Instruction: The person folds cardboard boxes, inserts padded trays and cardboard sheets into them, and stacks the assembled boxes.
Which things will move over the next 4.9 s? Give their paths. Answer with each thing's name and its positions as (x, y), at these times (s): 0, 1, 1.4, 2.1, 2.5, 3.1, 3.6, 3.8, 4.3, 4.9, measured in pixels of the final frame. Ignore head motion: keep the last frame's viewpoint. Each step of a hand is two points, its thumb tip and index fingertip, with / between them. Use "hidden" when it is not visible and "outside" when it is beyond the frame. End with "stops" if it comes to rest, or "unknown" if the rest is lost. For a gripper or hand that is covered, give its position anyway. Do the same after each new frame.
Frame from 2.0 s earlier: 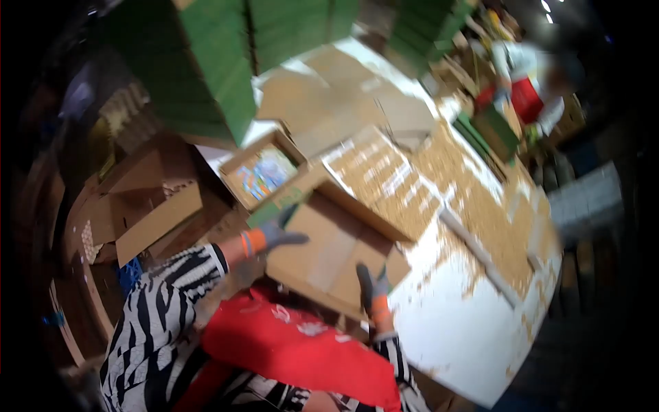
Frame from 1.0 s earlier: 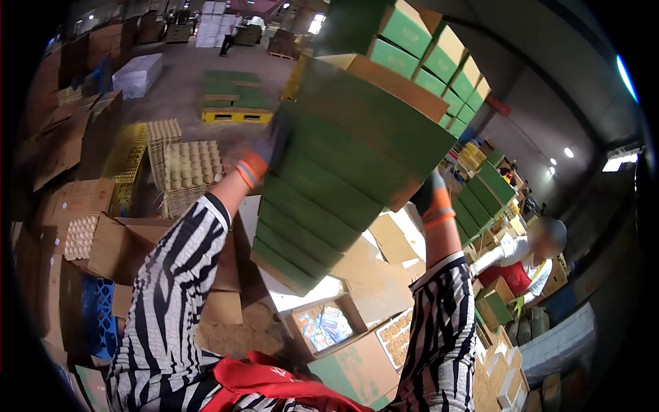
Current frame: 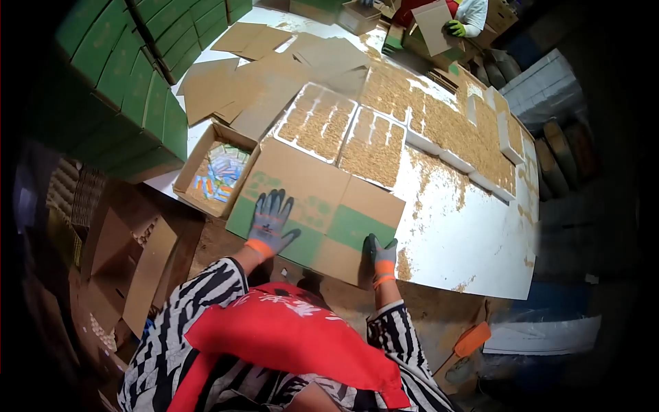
green and brown cardboard box: (317, 213) (341, 237) (327, 229) (319, 229) (315, 196) (274, 233) (267, 227) (265, 221) (279, 202) (313, 203)
white foam tray with husk padding: (373, 146) (373, 146) (373, 146) (373, 146) (373, 146) (366, 148) (431, 209) (437, 214) (427, 209) (466, 201)
left hand: (297, 232)/(290, 197) (301, 220)/(301, 204) (312, 236)/(301, 221) (286, 197)/(260, 168) (216, 154)/(253, 157) (253, 181)/(242, 169) (243, 183)/(239, 175) (242, 182)/(242, 177) (247, 180)/(236, 171) (276, 173)/(267, 152)
right hand: (374, 237)/(388, 236) (360, 271)/(371, 234) (371, 311)/(359, 286) (398, 238)/(398, 217) (375, 266)/(380, 241) (394, 157)/(397, 157) (449, 234)/(455, 239) (461, 226)/(465, 226) (451, 233)/(459, 231) (507, 239)/(502, 217)

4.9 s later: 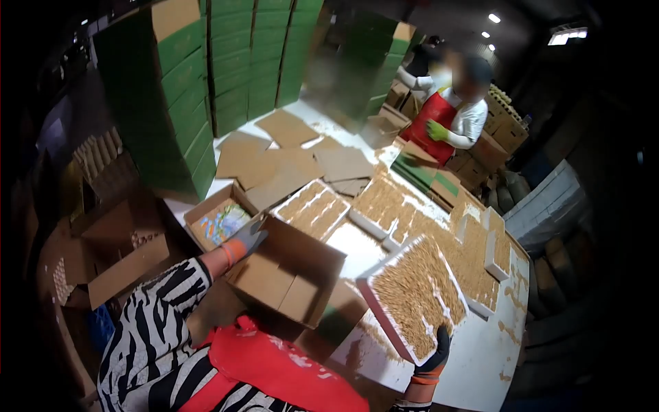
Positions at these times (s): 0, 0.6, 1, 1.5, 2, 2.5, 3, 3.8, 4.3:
green and brown cardboard box: (288, 273) (279, 298) (286, 282) (277, 279) (277, 279) (277, 279) (292, 279) (290, 279) (302, 146)
white foam tray with husk padding: (415, 297) (306, 281) (304, 292) (305, 305) (305, 305) (305, 305) hidden hidden hidden
cardboard sheet: hidden hidden hidden (262, 180) (269, 182) (299, 179) (290, 267) hidden hidden
small printed packet: hidden hidden hidden hidden (220, 215) (304, 263) hidden hidden hidden
left hand: (265, 235)/(265, 219) (262, 227)/(272, 226) (242, 222)/(236, 214) (238, 221)/(233, 216) (222, 205)/(226, 211) (277, 261)/(282, 256) (247, 236)/(255, 234) (270, 270)/(264, 246) (132, 122)/(139, 104)
right hand: (443, 328)/(443, 311) (322, 276)/(348, 262) (315, 295)/(333, 291) (281, 198)/(281, 180) (280, 195)/(271, 184) (324, 185)/(313, 175) (272, 293)/(266, 275) (315, 294)/(323, 292) (343, 193)/(316, 173)

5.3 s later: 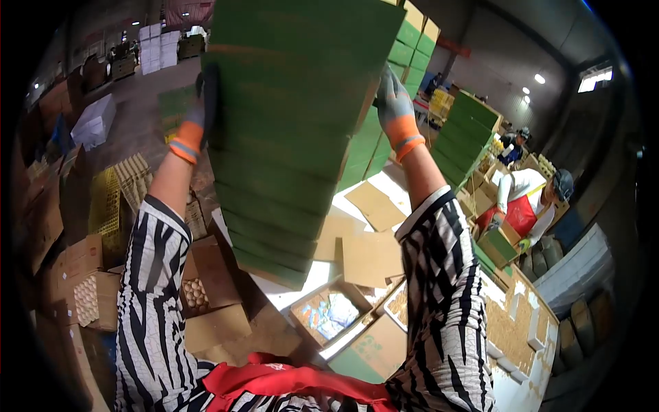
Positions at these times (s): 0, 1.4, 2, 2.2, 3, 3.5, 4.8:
green and brown cardboard box: (304, 31) (416, 81) (416, 81) (416, 81) (416, 81) (416, 81) hidden
green and brown cardboard box: (371, 355) (406, 368) (403, 384) (413, 378) (406, 371) (420, 368) (378, 377)
white foam tray with husk padding: (397, 306) (397, 306) (397, 306) (397, 306) (397, 306) (397, 306) (417, 302)
left hand: (214, 81)/(213, 72) (427, 367)/(429, 355) (417, 394)/(421, 380) (439, 376)/(438, 359) (441, 370)/(440, 351) (451, 363)/(449, 349) (384, 340)/(382, 327)
right hand: (379, 77)/(376, 65) (479, 385)/(492, 376) (441, 409)/(458, 398) outside/(474, 408) (467, 379)/(487, 361) (484, 371)/(479, 364) (439, 288)/(437, 280)

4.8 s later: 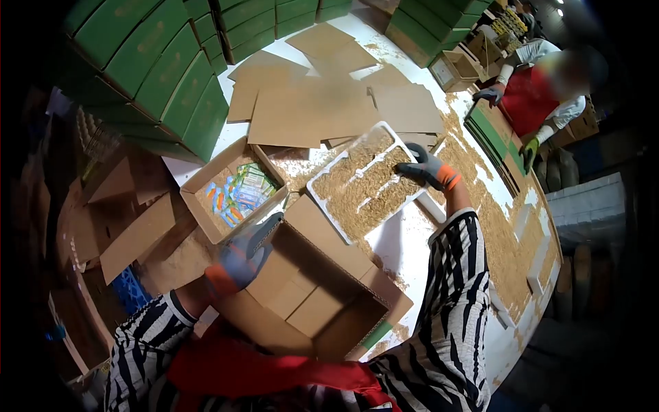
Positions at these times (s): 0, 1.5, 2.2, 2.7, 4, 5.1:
green and brown cardboard box: (309, 288) (330, 293) (322, 289) (322, 289) (325, 284) (334, 270)
white foam tray with husk padding: (368, 182) (327, 300) (328, 308) (328, 308) hidden hidden
cardboard sheet: (309, 111) (309, 111) (305, 111) (453, 247) (305, 303) (305, 298)
small printed packet: hidden hidden (226, 185) (296, 320) hidden hidden
left hand: (267, 249)/(267, 225) (252, 195)/(231, 178) (223, 185)/(225, 186) (270, 309)/(272, 303) (252, 253)/(260, 230) (288, 313)/(276, 260)
right hand: (401, 165)/(405, 151) (351, 330)/(367, 323) (292, 146)/(288, 123) (478, 333)/(487, 315) (331, 350)/(339, 328) (370, 336)/(371, 311)

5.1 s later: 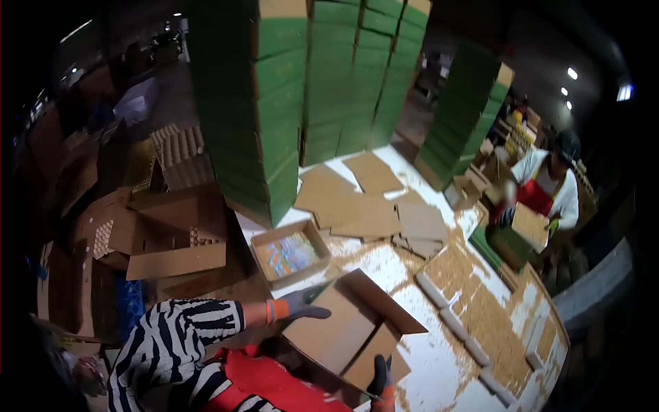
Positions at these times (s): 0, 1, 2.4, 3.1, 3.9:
green and brown cardboard box: (350, 332) outside hidden hidden hidden
green and brown cardboard box: hidden (224, 240) (362, 342) (345, 347) (354, 320)
left hand: (328, 314)/(324, 287) (210, 22)/(211, 14) (333, 295)/(324, 269) (331, 320)/(340, 319) (354, 312)/(349, 309)
right hand: (379, 356)/(381, 343) outside (411, 377)/(417, 375) (351, 365)/(378, 344) (351, 348)/(372, 331)

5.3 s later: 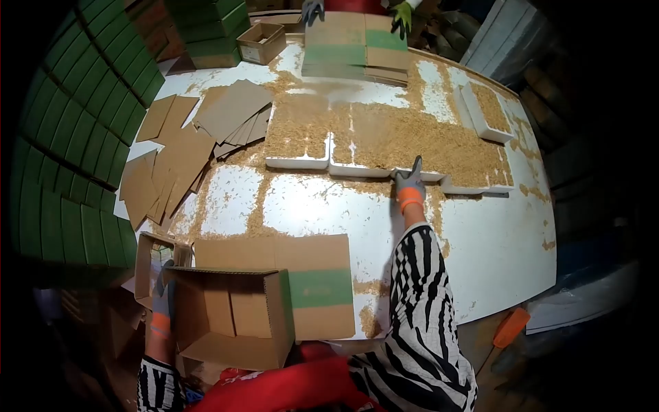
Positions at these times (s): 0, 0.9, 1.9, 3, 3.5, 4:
green and brown cardboard box: (229, 317) (204, 290) (280, 309) (289, 303) (289, 303) (283, 288)
white foam tray with husk padding: (417, 147) (421, 315) (230, 314) (273, 319) (273, 319) hidden
cardboard sheet: hidden hidden (129, 202) (164, 179) (135, 213) (196, 330)
small printed packet: hidden hidden hidden (145, 275) (181, 321) hidden
left hand: (171, 283)/(168, 266) (152, 264)/(148, 249) (176, 277)/(180, 265) (146, 272)/(146, 277) (175, 324)/(173, 312) (172, 315)/(180, 300)
right hand: (396, 175)/(416, 158) (423, 353)/(439, 345) (230, 355)/(247, 309) (183, 195)/(172, 177) (185, 221)/(165, 208) (233, 359)/(225, 341)

